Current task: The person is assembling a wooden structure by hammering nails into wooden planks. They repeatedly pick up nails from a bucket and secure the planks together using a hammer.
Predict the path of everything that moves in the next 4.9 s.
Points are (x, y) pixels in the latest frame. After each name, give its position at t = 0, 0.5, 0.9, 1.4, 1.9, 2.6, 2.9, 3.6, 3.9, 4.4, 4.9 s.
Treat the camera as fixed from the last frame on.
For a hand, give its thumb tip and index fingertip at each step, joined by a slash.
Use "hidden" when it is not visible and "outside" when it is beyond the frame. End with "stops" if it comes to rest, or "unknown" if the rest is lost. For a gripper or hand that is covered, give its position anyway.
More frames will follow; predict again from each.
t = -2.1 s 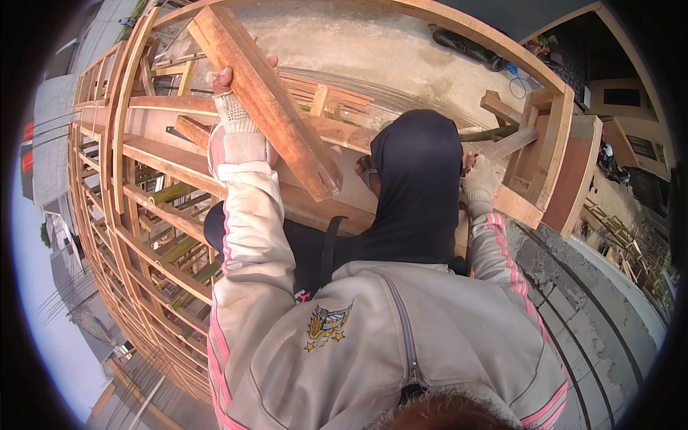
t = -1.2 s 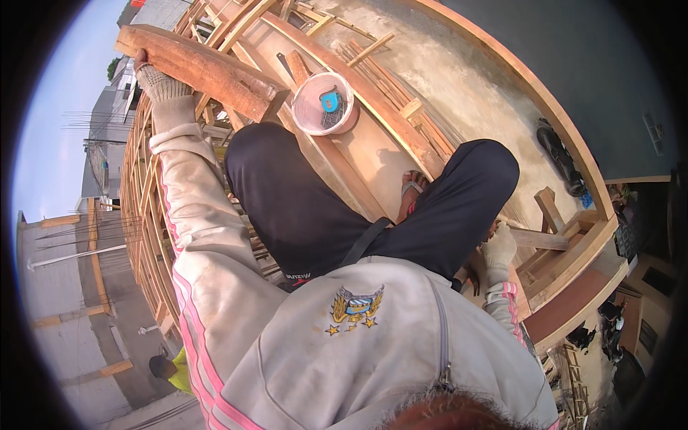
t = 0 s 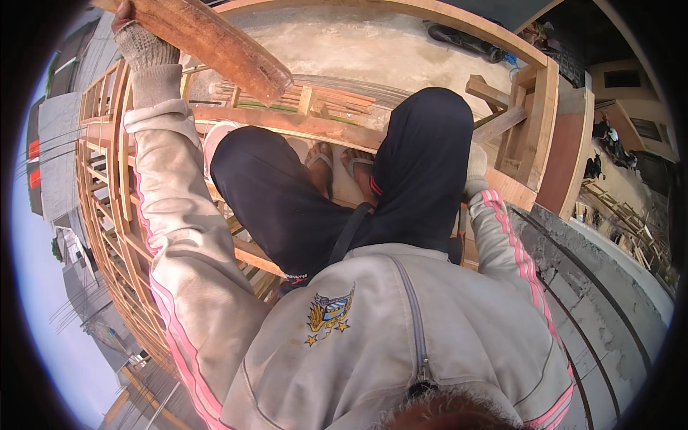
short wooden plank: (204, 38) (380, 62) (406, 88) (403, 70) (396, 67) (411, 68) (416, 67) (419, 67) (403, 62) (406, 67) (413, 70)
claw hammer with orange and black handle: (462, 220) (462, 220) hidden hidden hidden (467, 261) (494, 264) (448, 6) (431, 10) (422, 25) (427, 61)
left hand: (136, 10)/outside (360, 14)/(373, 21) (408, 36)/(420, 49) (404, 38)/(412, 52) (392, 102)/(391, 103) (405, 122)/(403, 116) (411, 122)/(411, 117) (413, 120)/(403, 113) (402, 112)/(401, 110) (405, 113)/(403, 113) (409, 122)/(405, 121)
right hand: (452, 142)/(459, 147) (454, 143)/(463, 146) (453, 147)/(462, 148) (452, 144)/(460, 148) (472, 139)/(476, 143) (468, 252)/(474, 250) (494, 265)/(501, 258) (486, 35)/(501, 24) (469, 32)/(480, 23) (459, 47)/(472, 51) (450, 78)/(458, 65)

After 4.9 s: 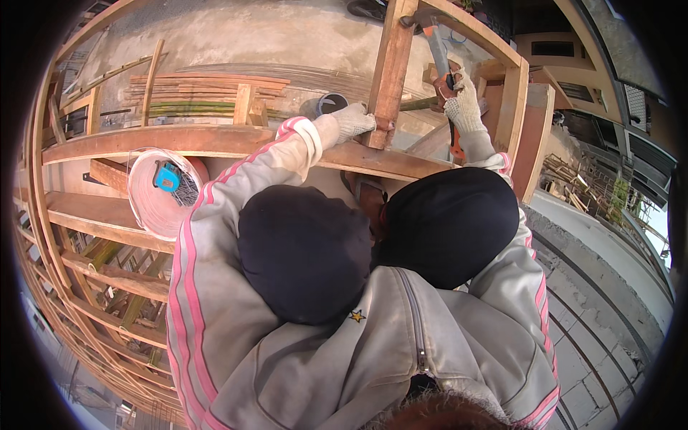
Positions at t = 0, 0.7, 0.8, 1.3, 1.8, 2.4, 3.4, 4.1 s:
claw hammer with orange and black handle: (444, 73) (442, 160) (439, 166) (431, 173) (426, 176) (419, 177) (441, 165) (422, 173)
left hand: (391, 129)/(376, 124) (393, 118)/(380, 115) (394, 115)/(373, 108) (393, 116)/(366, 105) (388, 116)/(372, 103) (385, 117)/(372, 102) stops
right hand: (435, 79)/(441, 64) (441, 169)/(444, 168) (432, 179)/(439, 177) (422, 181)/(431, 184) (420, 180)/(427, 180) (414, 189)/(421, 188) (413, 196)/(418, 193) (414, 200)/(419, 197)

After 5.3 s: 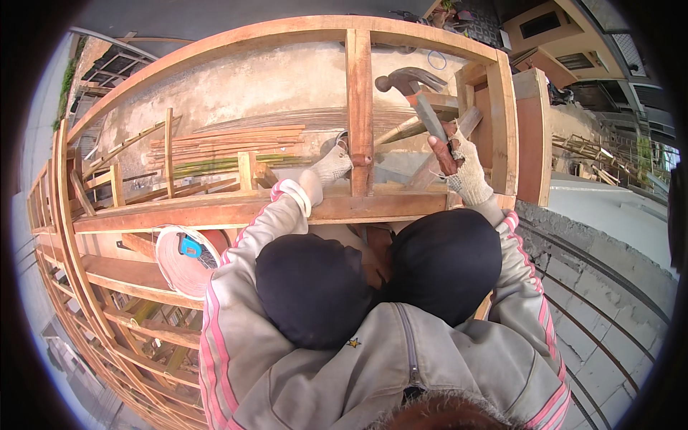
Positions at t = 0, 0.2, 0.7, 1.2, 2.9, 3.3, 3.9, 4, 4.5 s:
short wooden plank: (360, 111) (360, 111) (360, 115) (352, 114) (352, 114) (351, 108) (351, 105) (351, 104) (346, 107)
claw hammer with orange and black handle: (434, 129) (406, 80) (412, 94) (449, 150) (467, 149) (473, 155) (472, 164) (471, 163) (483, 163)
left hand: (371, 160)/(363, 145) (370, 157)/(363, 142) (368, 161)/(359, 144) (362, 158)/(359, 149) (372, 149)/(348, 146) (370, 140)/(352, 137) (366, 143)/(348, 140) (365, 145)/(348, 141) (357, 140)/(344, 135)
right hand: (432, 139)/(435, 135) (402, 83)/(411, 79) (402, 99)/(411, 102) (453, 164)/(461, 158) (466, 176)/(473, 175) (423, 152)/(431, 151) (470, 173)/(472, 176) (475, 176)/(476, 180) (426, 109)/(440, 96)

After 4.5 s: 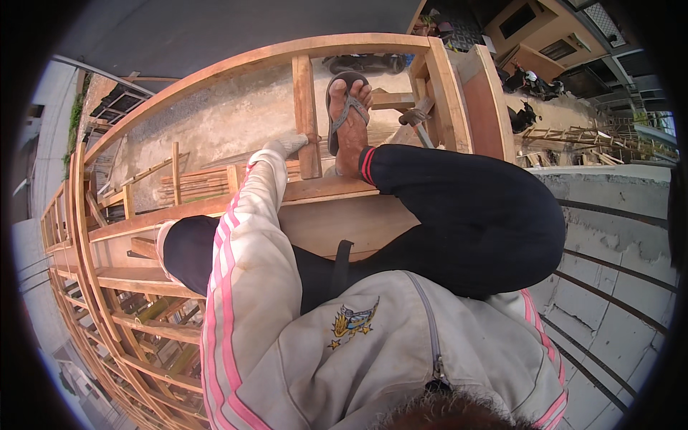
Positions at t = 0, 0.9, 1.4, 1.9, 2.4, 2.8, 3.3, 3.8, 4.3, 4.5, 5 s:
short wooden plank: (305, 116) (305, 116) (303, 122) (298, 122) (298, 121) (304, 118) (312, 116) (311, 111) (312, 107) (310, 105) (306, 99)
claw hammer with orange and black handle: (425, 135) (443, 127) (356, 80) (326, 109) (337, 103) (335, 101) (328, 107) (333, 107) (329, 108) (329, 104) (329, 79)
left hand: (316, 141)/(309, 140) (320, 137)/(309, 142) (318, 144)/(307, 149) (317, 151)/(307, 153) (312, 150)/(302, 148) (321, 141)/(308, 148) (329, 141)/(307, 144) (332, 138)/(310, 143) (329, 136)/(312, 142) (327, 132)/(310, 139) (324, 117)/(309, 130)
right hand: (357, 99)/(372, 86) (439, 137)/(446, 135) (354, 84)/(357, 84) (329, 106)/(325, 114) (337, 100)/(335, 106) (317, 96)/(328, 104) (309, 102)/(322, 108) (314, 100)/(321, 108) (309, 99)/(319, 104) (310, 97)/(319, 103) (306, 77)/(311, 86)

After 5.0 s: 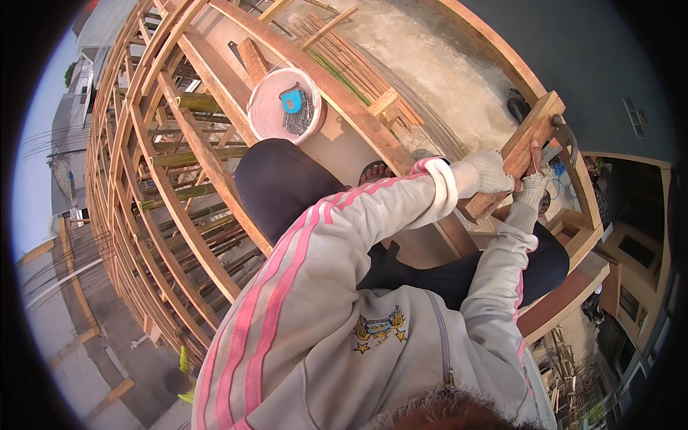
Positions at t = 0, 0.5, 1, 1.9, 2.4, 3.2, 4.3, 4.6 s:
short wooden plank: (516, 154) (423, 151) (384, 147) (386, 143) (386, 141) (350, 109) (389, 155) (389, 155)
claw hammer with orange and black handle: (540, 163) (442, 136) (413, 181) (421, 180) (418, 173) (401, 147) (410, 135) (410, 134)
metal nail: hidden hidden hidden hidden hidden (303, 102) (427, 186) (428, 185)
left hand: (514, 194)/(491, 174) (274, 46)/(285, 33) (308, 114)/(306, 112) (316, 121)/(312, 121) (296, 113)/(299, 118) (287, 66)/(296, 70) (438, 197)/(436, 189) (433, 197)/(435, 188)
right hand: (535, 143)/(523, 143) (430, 144)/(438, 133) (405, 187)/(413, 170) (414, 183)/(415, 166) (410, 181)/(415, 159) (380, 148)/(384, 134) (392, 143)/(401, 130) (393, 143)/(402, 129)

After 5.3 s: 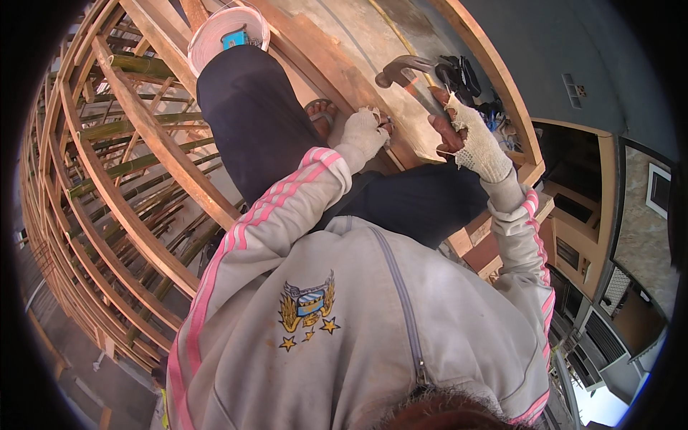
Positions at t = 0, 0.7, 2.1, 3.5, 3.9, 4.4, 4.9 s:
claw hammer with orange and black handle: (434, 107) (438, 118) (409, 114) (448, 76) (480, 49) (480, 45) (451, 45)
metal nail: (381, 116) (381, 121) (365, 98) (377, 125) stops
left hand: (386, 133)/(381, 121) (386, 139)/(383, 125) (372, 113)/(366, 101) (350, 56)/(315, 60) (349, 57)/(318, 60) (351, 56)/(318, 57) (355, 52)/(317, 56)
right hand: (430, 121)/(430, 93) (441, 135)/(440, 118) (418, 120)/(417, 107) (450, 99)/(449, 64) (456, 79)/(462, 29) (466, 71)/(463, 29) (456, 80)/(459, 53)

